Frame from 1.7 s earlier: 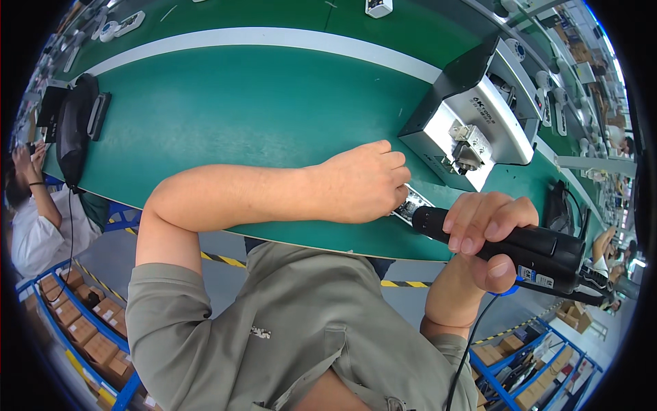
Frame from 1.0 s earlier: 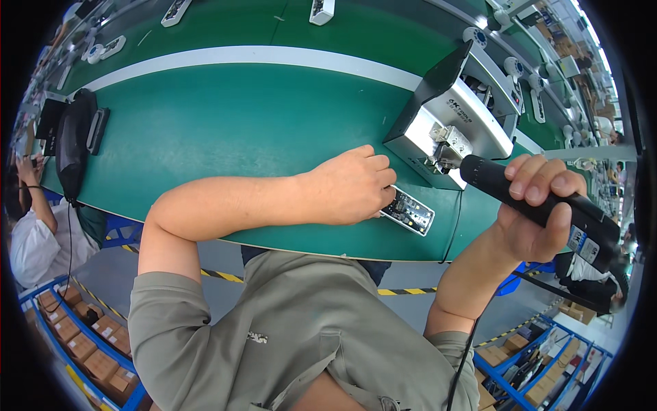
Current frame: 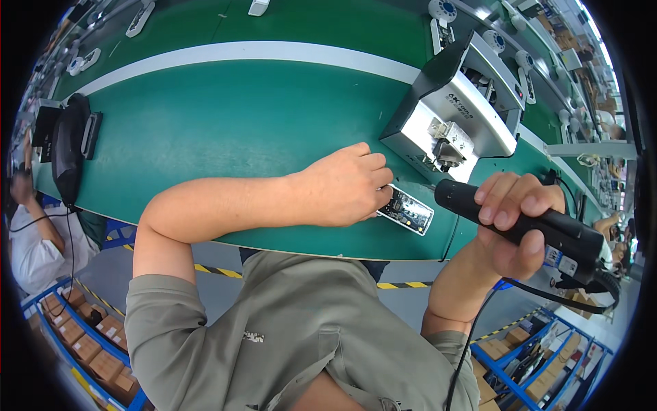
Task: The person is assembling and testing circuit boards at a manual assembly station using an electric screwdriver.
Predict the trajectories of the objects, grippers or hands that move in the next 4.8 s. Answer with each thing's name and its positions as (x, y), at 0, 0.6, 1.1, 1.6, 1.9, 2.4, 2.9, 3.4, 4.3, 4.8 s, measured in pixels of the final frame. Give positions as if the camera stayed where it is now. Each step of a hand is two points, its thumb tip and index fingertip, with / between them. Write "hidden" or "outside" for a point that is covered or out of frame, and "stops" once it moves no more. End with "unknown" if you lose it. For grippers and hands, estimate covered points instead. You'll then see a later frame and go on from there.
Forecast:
black electric screwdriver: (520, 226) (492, 198) (513, 257) (507, 264) (502, 273) (514, 267) (504, 272) (499, 274) (514, 276) (514, 262)
white handheld device with exposed circuit board: (400, 207) (401, 208) (397, 231) (346, 259) (327, 285) (397, 219) (404, 215) (400, 210) (394, 232) (388, 229)
left hand: (369, 208)/(381, 190) (368, 208)/(381, 189) (393, 207)/(396, 191) (399, 202)/(390, 190) (402, 209)/(394, 194) (371, 214)/(378, 193) (370, 213)/(379, 193) (371, 212)/(380, 191) (372, 209)/(380, 189) (357, 203)/(371, 182)
right hand: (526, 236)/(530, 193) (492, 196)/(489, 162) (532, 301)/(550, 248) (528, 314)/(545, 261) (522, 315)/(536, 267) (520, 291)/(531, 245) (505, 292)/(516, 254) (487, 295)/(504, 266) (523, 296)/(536, 255) (523, 271)/(530, 235)

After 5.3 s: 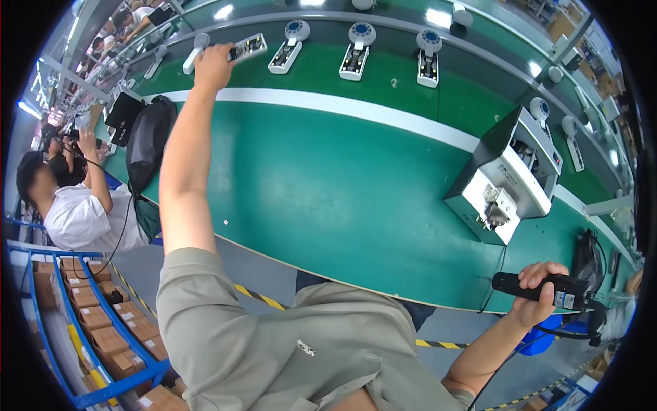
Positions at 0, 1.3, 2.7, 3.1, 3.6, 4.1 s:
black electric screwdriver: (541, 289) (569, 291) (519, 258) (516, 256) (558, 266) (544, 279)
white handheld device with exposed circuit board: (239, 51) (228, 78) stops
white handheld device with exposed circuit board: (428, 60) (429, 234) (445, 262) stops
left hand: (232, 63)/(232, 47) (424, 246)/(440, 215) (421, 258)/(433, 243) stops
right hand: (548, 288)/(550, 266) (579, 296)/(588, 270) (515, 273)/(526, 239) (505, 270)/(517, 238) (573, 286)/(580, 246) (555, 294)/(559, 260)

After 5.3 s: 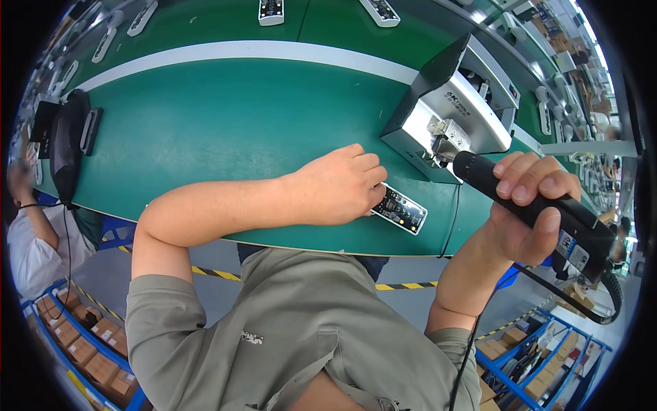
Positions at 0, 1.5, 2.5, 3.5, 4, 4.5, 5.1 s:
black electric screwdriver: (534, 206) (538, 207) (505, 253) (510, 235) (503, 216) (477, 209) (484, 210)
white handheld device with exposed circuit board: (394, 206) (387, 206) (394, 204) (301, 177) (197, 19) (130, 28) (130, 28)
left hand: (363, 207)/(374, 188) (368, 208)/(374, 189) (365, 209)/(375, 189) (333, 151)/(335, 136) (197, 34)/(200, 12) (390, 78)/(396, 56) (478, 274)/(492, 270)
right hand: (550, 225)/(556, 181) (566, 229)/(565, 192) (516, 275)/(520, 236) (531, 242)/(526, 216) (512, 211)/(506, 191) (520, 212)/(512, 192) (516, 214)/(505, 196)

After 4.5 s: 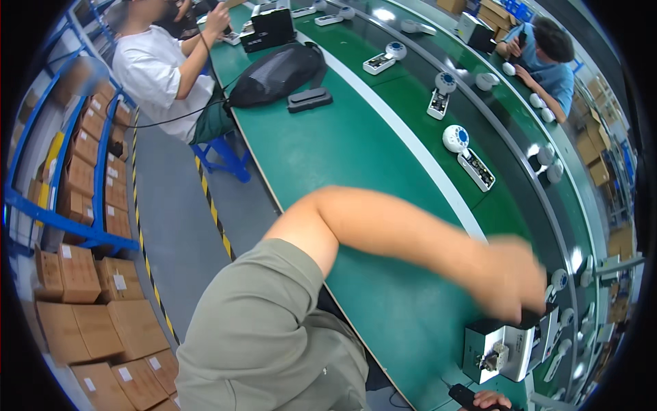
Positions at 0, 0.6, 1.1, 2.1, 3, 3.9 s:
black electric screwdriver: (474, 400) (476, 403) (478, 404) outside outside (512, 407)
white handheld device with exposed circuit board: (554, 287) (554, 287) (554, 287) (532, 247) (441, 374) (447, 359)
left hand: (510, 310)/(520, 299) outside outside (525, 244)/(533, 247) (416, 365)/(447, 361) (418, 350)/(434, 343)
right hand: outside/(500, 402) outside/(494, 402) outside/(492, 406) (476, 407)/(488, 398) outside/(534, 403) outside/(537, 399)

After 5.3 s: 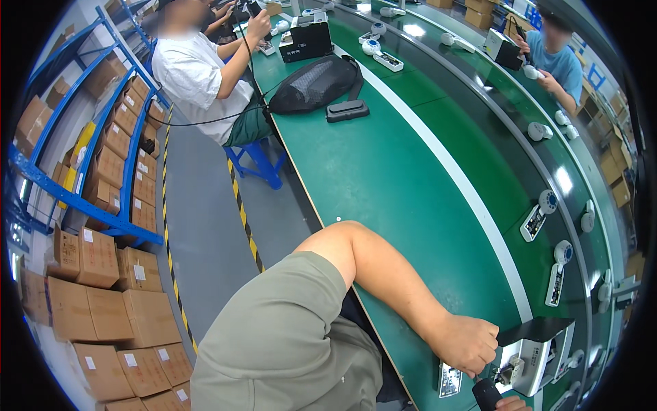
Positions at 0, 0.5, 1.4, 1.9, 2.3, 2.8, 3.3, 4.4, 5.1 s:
black electric screwdriver: (489, 397) (492, 409) outside outside outside (507, 400) outside outside outside
white handheld device with exposed circuit board: (451, 376) (450, 381) (446, 400) (453, 373) (451, 374) stops
left hand: (472, 372)/(469, 362) (462, 374)/(464, 367) (455, 388)/(452, 384) (449, 362)/(450, 358) (450, 360)/(452, 357) (450, 360)/(450, 357) (452, 366)/(454, 360) (436, 361)/(448, 353) (434, 358)/(448, 353)

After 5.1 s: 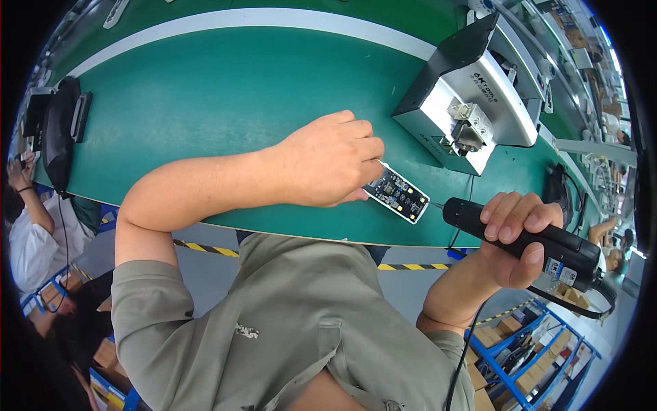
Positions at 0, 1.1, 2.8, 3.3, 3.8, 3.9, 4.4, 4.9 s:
black electric screwdriver: (524, 239) (535, 226) (562, 213) (530, 248) (521, 245) (518, 243) (526, 229) (521, 216)
white handheld device with exposed circuit board: (392, 190) (396, 178) hidden (396, 175) (397, 177) (394, 176) (377, 176) outside
right hand: (532, 254)/(535, 220) (558, 260)/(561, 201) (578, 241)/(583, 193) (544, 273)/(552, 225) (520, 271)/(532, 231) (510, 272)/(524, 233) (534, 225)/(538, 195) (524, 208)/(525, 185)

